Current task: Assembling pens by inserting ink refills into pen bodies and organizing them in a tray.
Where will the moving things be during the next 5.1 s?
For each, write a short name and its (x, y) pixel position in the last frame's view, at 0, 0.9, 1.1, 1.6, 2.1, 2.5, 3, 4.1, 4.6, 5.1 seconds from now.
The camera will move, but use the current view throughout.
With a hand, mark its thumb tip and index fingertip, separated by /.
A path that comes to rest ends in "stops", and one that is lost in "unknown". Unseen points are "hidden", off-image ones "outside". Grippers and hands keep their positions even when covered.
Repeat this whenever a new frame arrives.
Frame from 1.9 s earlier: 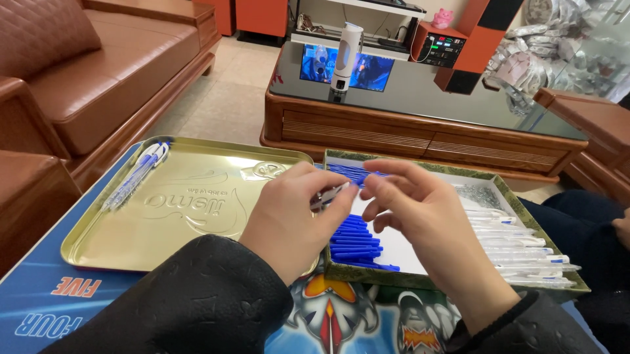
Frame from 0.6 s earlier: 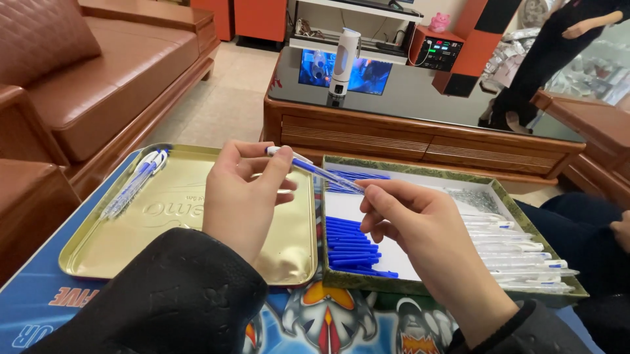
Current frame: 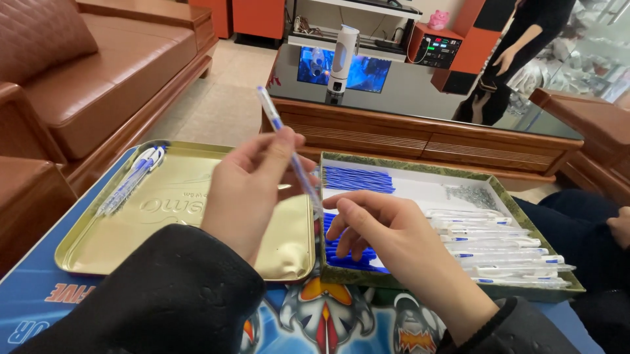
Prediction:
clear pen with white clip and blue insert: (291, 153) (316, 186) (317, 188) (314, 185) (263, 151) (144, 164) (165, 159) (156, 157) (165, 181) (165, 181)
left hand: (290, 134)/(305, 145) (328, 189)/(325, 174) (328, 194)/(320, 190) (325, 187)/(321, 178) (258, 159)/(259, 149) (153, 163)/(142, 159) (165, 167)/(149, 171) (144, 168)/(135, 164) outside/(123, 45) (249, 187)/(227, 184)
right hand: (342, 203)/(321, 210) (376, 177)/(358, 175) (393, 167)/(367, 170) (380, 178)/(357, 184) (403, 173)/(375, 167) (395, 180)/(369, 174) (403, 175)/(374, 170) (404, 172)/(374, 171) (401, 174)/(371, 173) (484, 174)/(481, 185)

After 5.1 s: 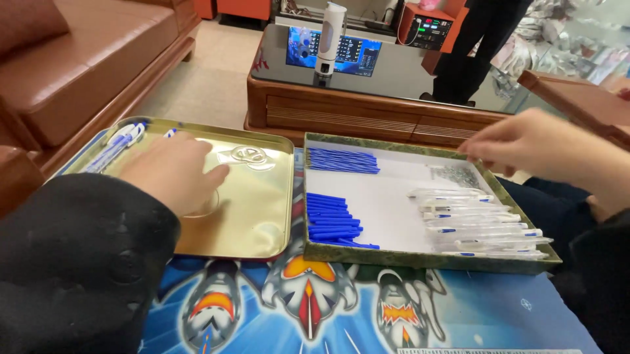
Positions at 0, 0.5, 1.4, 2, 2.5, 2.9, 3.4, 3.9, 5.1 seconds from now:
clear pen with white clip: hidden hidden (319, 150) (313, 168) (326, 181) (328, 183) (326, 183) (316, 177) (313, 176)
left hand: (228, 166)/(206, 164) (243, 147)/(246, 156) (313, 162)/(308, 172) (312, 175)/(307, 180) (331, 186)/(325, 182) (333, 188)/(330, 182) (334, 188)/(331, 183) (326, 179)/(323, 177) (320, 180)/(317, 178)
right hand: (465, 148)/(463, 160) (458, 193)/(452, 193) (438, 174)/(427, 173) (432, 167)/(427, 164) (424, 137)/(422, 135) (387, 156)/(383, 154) (376, 163)/(364, 162) (380, 177)/(384, 164) (386, 151)/(384, 154)

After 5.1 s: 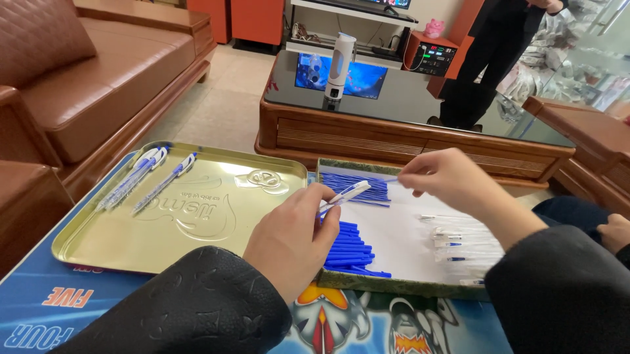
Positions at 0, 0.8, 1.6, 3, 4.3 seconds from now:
clear pen with white clip: (330, 204) (328, 208) (316, 190) (327, 201) (333, 196)
thin blue ink refill: (392, 180) (392, 180) (422, 171) hidden hidden
left hand: (336, 208)/(333, 205) (336, 213)/(337, 203) (335, 191)/(323, 208) (335, 208)/(342, 187) (344, 199)/(355, 186)
right hand: (398, 180)/(396, 183) (394, 180)/(377, 179) (437, 160)/(420, 162) (338, 220)/(335, 224) (386, 172)/(390, 162)

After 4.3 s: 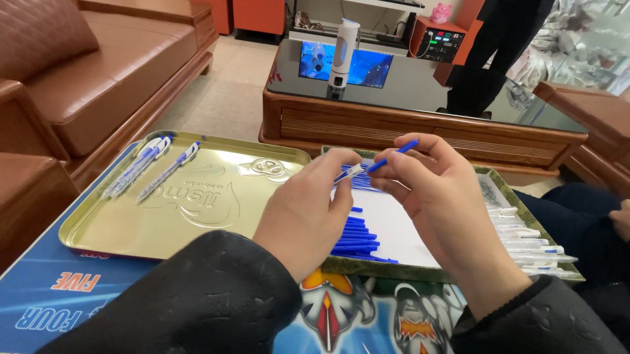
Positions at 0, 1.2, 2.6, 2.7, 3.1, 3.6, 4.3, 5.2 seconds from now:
clear pen with white clip: (337, 179) (326, 188) (326, 191) (327, 193) (327, 196) (320, 181) (318, 180) (316, 174)
blue plastic pen tube: (392, 156) (374, 166) (359, 176) (356, 179) (357, 182) (361, 170) hidden hidden
left hand: (348, 182)/(359, 169) (351, 182)/(353, 178) (351, 188)/(347, 178) (351, 189)/(349, 176) (336, 199)/(348, 169) (339, 181)/(329, 170) (336, 184)/(323, 175) (332, 180)/(317, 179)
right hand: (391, 154)/(394, 144) (378, 157)/(382, 174) (376, 164)/(370, 172) (369, 169)/(362, 175) (363, 176)/(363, 189) (372, 166)/(362, 179) (382, 161)/(367, 169) (389, 158)/(368, 165)

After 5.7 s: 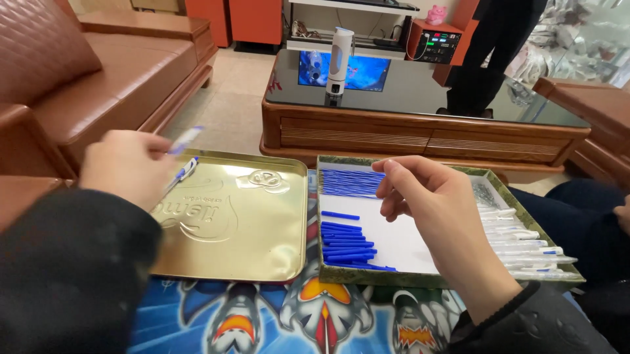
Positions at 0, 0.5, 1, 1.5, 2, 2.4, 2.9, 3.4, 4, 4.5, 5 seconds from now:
clear pen with white clip: (174, 149) (172, 165) (166, 164) (168, 164) hidden hidden hidden hidden hidden hidden hidden
clear pen barrel with white clip: hidden hidden hidden hidden hidden (462, 208) (462, 208) (446, 152) (318, 170) (322, 196) (320, 193)
left hand: (171, 158)/(170, 152) (165, 180)/(162, 178) (175, 180)/(153, 169) (168, 182)/(167, 176) (177, 166)/(166, 163) (318, 189)/(320, 205) (317, 202)/(317, 214) (323, 195)/(326, 211) (342, 166)/(319, 201) (350, 190)/(320, 218) (346, 183)/(339, 208)
right hand: (388, 163)/(370, 173) (386, 168)/(367, 178) (386, 167)/(368, 178) (386, 167)/(368, 178) (436, 150)/(418, 145) (495, 159)/(490, 166) (482, 209)/(480, 208) (457, 163)/(449, 159) (432, 172)/(439, 174) (436, 186)/(439, 186) (412, 152)/(405, 136)

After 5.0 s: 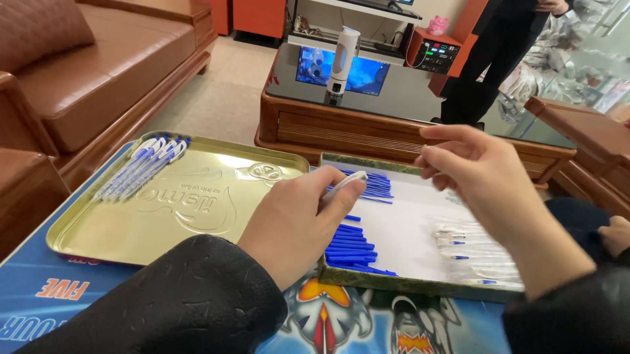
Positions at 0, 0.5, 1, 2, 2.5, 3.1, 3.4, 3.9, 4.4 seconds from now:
clear pen barrel with white clip: (333, 191) (336, 201) (335, 200) (315, 188) (316, 191) (311, 198) (314, 200) (315, 201) (312, 196)
thin blue ink refill: hidden hidden hidden hidden hidden (406, 151) (392, 156) (398, 157) (401, 161)
left hand: (359, 183)/(349, 207) (355, 202)/(357, 205) (358, 199)/(360, 204) (334, 185)/(331, 195) (334, 190)/(332, 197) (333, 198)/(326, 197) (346, 199)/(334, 197) (354, 199)/(335, 210) (351, 190)/(332, 208)
right hand: (425, 156)/(417, 139) (376, 188)/(368, 185) (371, 190)/(362, 190) (357, 206)/(354, 208) (387, 216)/(382, 212) (403, 163)/(392, 145) (383, 171)/(376, 165) (395, 159)/(382, 152) (397, 162)/(398, 156)

